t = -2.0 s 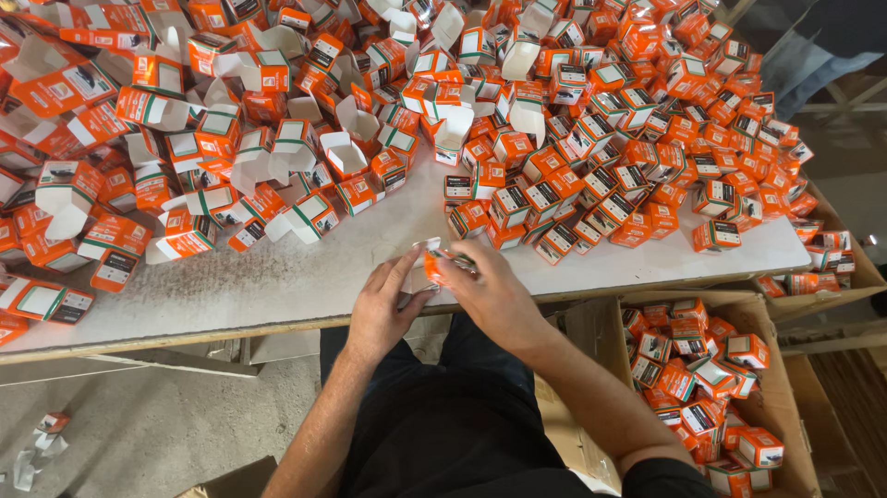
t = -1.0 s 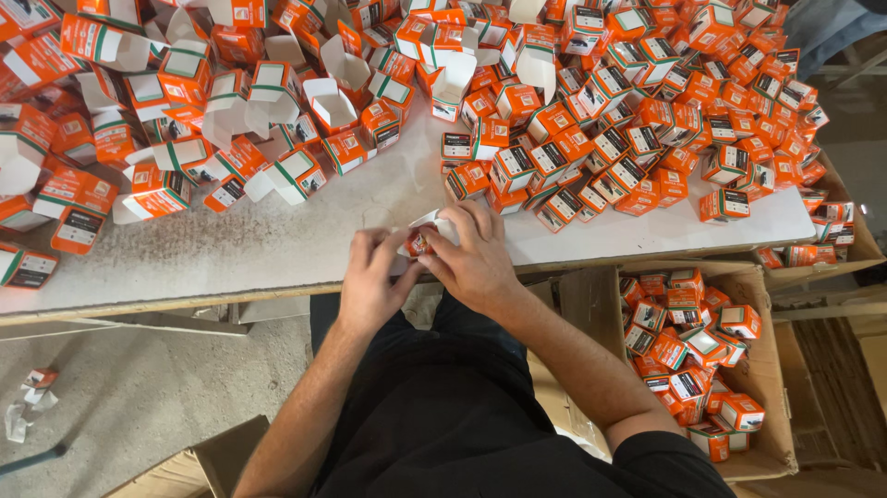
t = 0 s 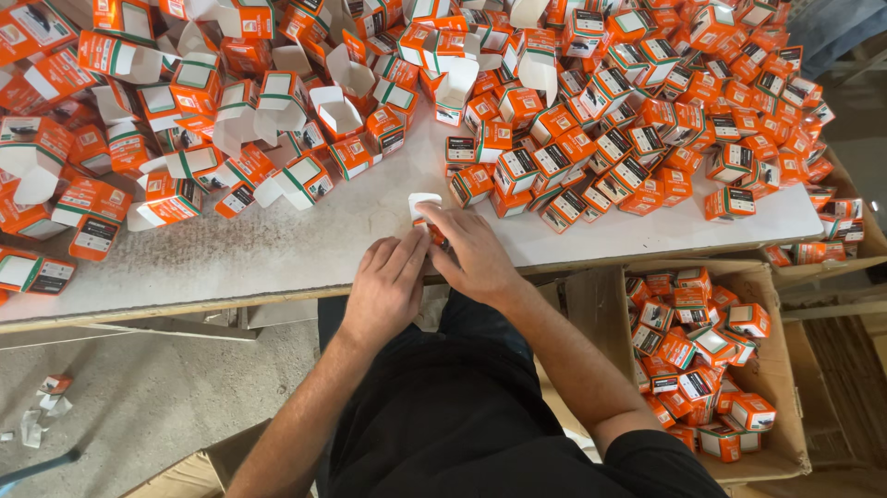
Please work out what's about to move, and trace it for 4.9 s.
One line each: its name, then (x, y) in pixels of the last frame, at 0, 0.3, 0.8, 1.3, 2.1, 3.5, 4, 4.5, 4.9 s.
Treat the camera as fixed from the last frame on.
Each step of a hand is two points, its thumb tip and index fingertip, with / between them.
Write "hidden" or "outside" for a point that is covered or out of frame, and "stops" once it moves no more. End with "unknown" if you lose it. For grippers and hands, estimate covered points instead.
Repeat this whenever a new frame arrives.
small orange carton: (430, 225) (436, 230) (434, 239) (431, 244) (473, 227) hidden hidden hidden hidden
left hand: (416, 275)/(425, 234) (417, 266)/(425, 237) (426, 266)/(429, 244) (423, 266)/(404, 245) (438, 266)/(447, 236) (485, 17)/outside (457, 40)/(454, 27) (414, 17)/outside (399, 36)/(448, 18)
right hand: (434, 249)/(425, 206) (442, 243)/(459, 199) (441, 245)/(453, 213) (438, 257)/(432, 236) (476, 247)/(470, 229) unknown

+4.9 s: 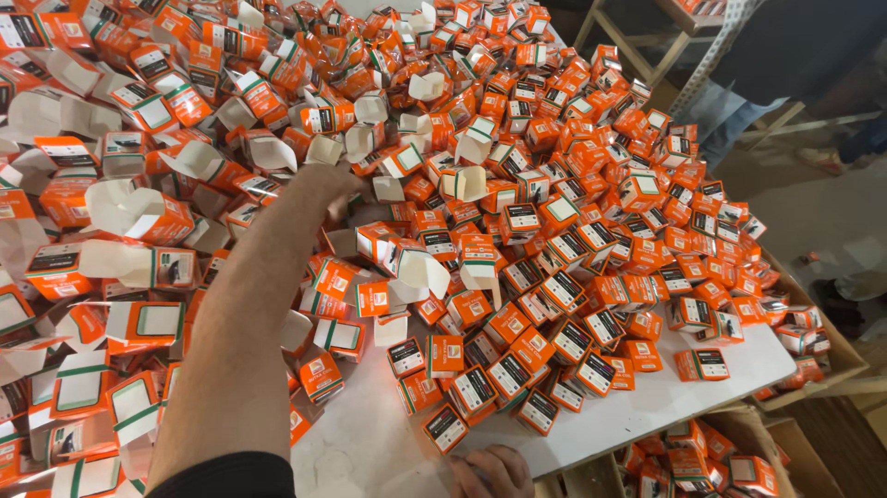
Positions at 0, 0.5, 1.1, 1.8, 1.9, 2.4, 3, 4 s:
small orange carton: hidden (297, 187) (391, 480) outside outside (346, 487) (368, 467) (370, 472)
orange plastic parts packet: hidden hidden hidden (330, 476) (330, 466) (366, 465) (409, 464) (392, 486)
orange plastic parts packet: hidden hidden (355, 444) (390, 407) stops
orange plastic parts packet: hidden hidden (325, 388) (332, 415) stops
left hand: (335, 229)/(384, 201) (330, 154)/(361, 104) (341, 447)/(362, 400) outside outside outside/(341, 485) (355, 496)/(343, 486) (381, 496)/(353, 454)
right hand: (464, 465)/(457, 458) (460, 464)/(456, 451) (393, 455)/(398, 419) (335, 485)/(323, 453) (338, 492)/(328, 461) (394, 479)/(378, 464) (394, 463)/(395, 449) outside/(409, 481)

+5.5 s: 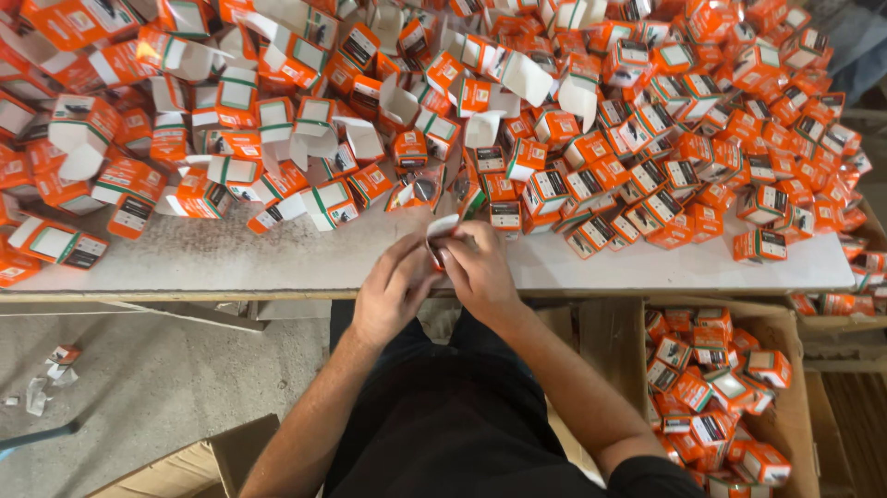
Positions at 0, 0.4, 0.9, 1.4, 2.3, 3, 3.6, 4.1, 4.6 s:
orange plastic parts packet: (468, 191) (468, 191) (468, 191) (468, 191) (468, 191) (468, 191) (469, 180) (479, 162) (466, 151)
bunch of closed orange cartons: (568, 194) (568, 194) (568, 194) (568, 194) (568, 194) (575, 196) (592, 177) (609, 142) (562, 142)
left hand: (439, 276)/(429, 251) (441, 275)/(444, 247) (445, 273)/(439, 254) (438, 282)/(435, 261) (435, 290)/(439, 273) (525, 269)/(545, 191) (562, 241)/(577, 156) (592, 205)/(605, 109) (482, 167)/(495, 149)
right hand: (442, 253)/(438, 240) (456, 253)/(467, 226) (453, 259)/(452, 233) (449, 263)/(442, 247) (448, 288)/(444, 263) (554, 252)/(617, 207) (575, 228)/(668, 165) (589, 188)/(686, 106) outside

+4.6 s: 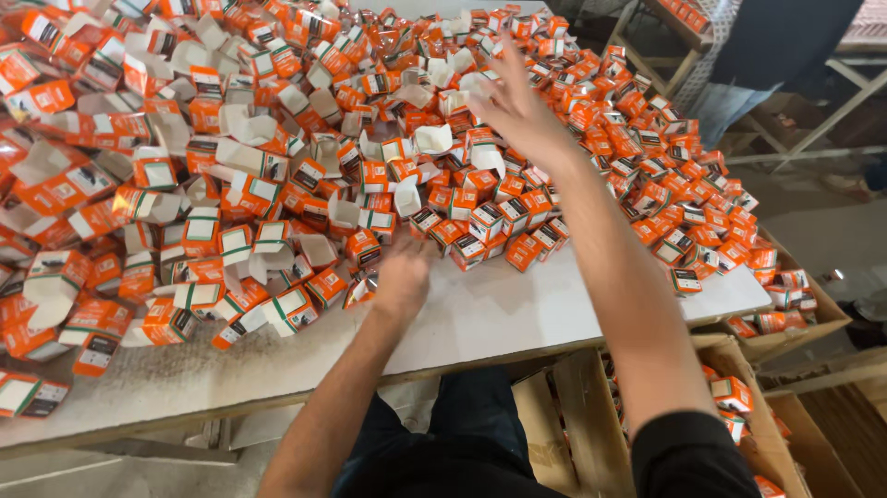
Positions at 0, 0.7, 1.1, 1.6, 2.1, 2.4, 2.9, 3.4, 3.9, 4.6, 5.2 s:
orange plastic parts packet: (410, 243) (446, 313) (434, 309) (453, 334) (447, 326) (443, 321) (410, 332) (418, 329) (421, 327) hidden hidden
small orange carton: (316, 252) (316, 252) (313, 254) (413, 336) (419, 339) (407, 327) (402, 325) (412, 324) (416, 320) (417, 334) (416, 332)
left hand: (427, 255)/(435, 237) (436, 338)/(437, 307) (313, 260)/(314, 253) (410, 353)/(404, 329) (422, 371)/(404, 354) (413, 345)/(397, 314) (415, 353)/(407, 309) (420, 356)/(399, 322) (417, 355)/(416, 334) (414, 356)/(398, 334) (412, 362)/(413, 342)
right hand: (467, 97)/(502, 29) (436, 299)/(444, 265) (422, 336)/(426, 305) (436, 332)/(441, 306) (427, 314)/(430, 305) (445, 344)/(450, 305) (427, 343)/(407, 329) (419, 334)/(422, 319) (430, 341)/(435, 312) (424, 348)/(418, 325) (427, 353)/(416, 331)

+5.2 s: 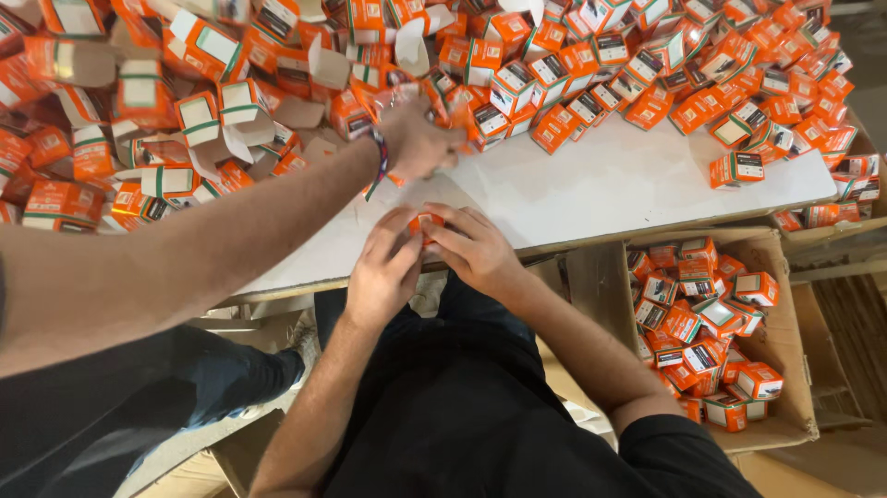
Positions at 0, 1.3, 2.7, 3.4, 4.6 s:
small orange carton: hidden (394, 239) (428, 240) (417, 223) (428, 216)
orange plastic parts packet: hidden (458, 215) (460, 223) (441, 203) (424, 220)
left hand: (421, 255)/(421, 235) (382, 227)/(385, 212) (432, 261)/(402, 250) (432, 251)/(412, 204) (423, 257)/(415, 224)
right hand: (436, 247)/(425, 223) (464, 216)/(452, 183) (439, 215)/(444, 198) (454, 250)/(437, 227) (426, 229)/(433, 209)

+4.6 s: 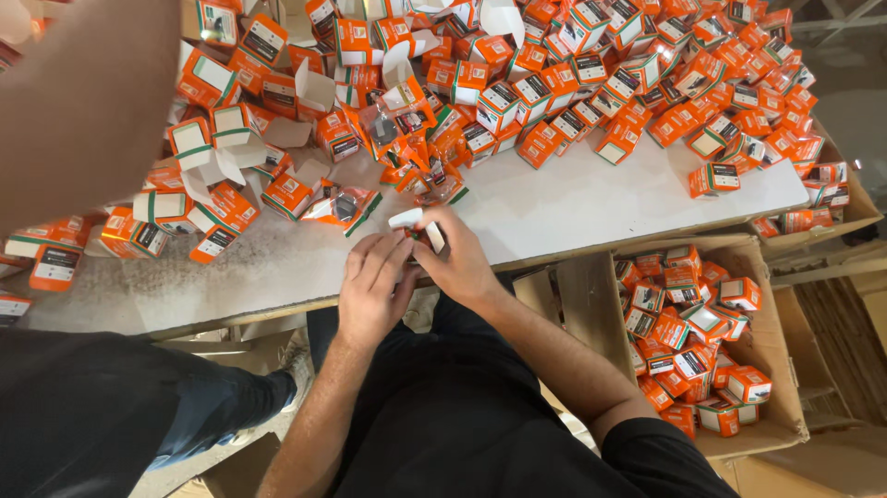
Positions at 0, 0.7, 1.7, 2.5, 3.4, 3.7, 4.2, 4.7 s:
orange plastic parts packet: (342, 208) (342, 208) (342, 208) (395, 251) (443, 266) (456, 240) (453, 244) (415, 228)
small orange carton: (288, 194) (288, 194) (288, 194) (293, 187) (416, 250) (420, 244) (415, 240) (408, 232)
left hand: (414, 272)/(406, 239) (422, 265)/(413, 245) (418, 275)/(417, 259) (312, 215)/(298, 182) (423, 278)/(404, 243) (408, 264)/(398, 256) (424, 262)/(410, 227) (423, 263)/(401, 213)
right hand: (416, 244)/(423, 224) (429, 251)/(416, 230) (435, 267)/(424, 245) (390, 275)/(396, 236) (427, 264)/(425, 241) (440, 237)/(444, 223) (447, 258)/(454, 224) (436, 257)/(411, 236)

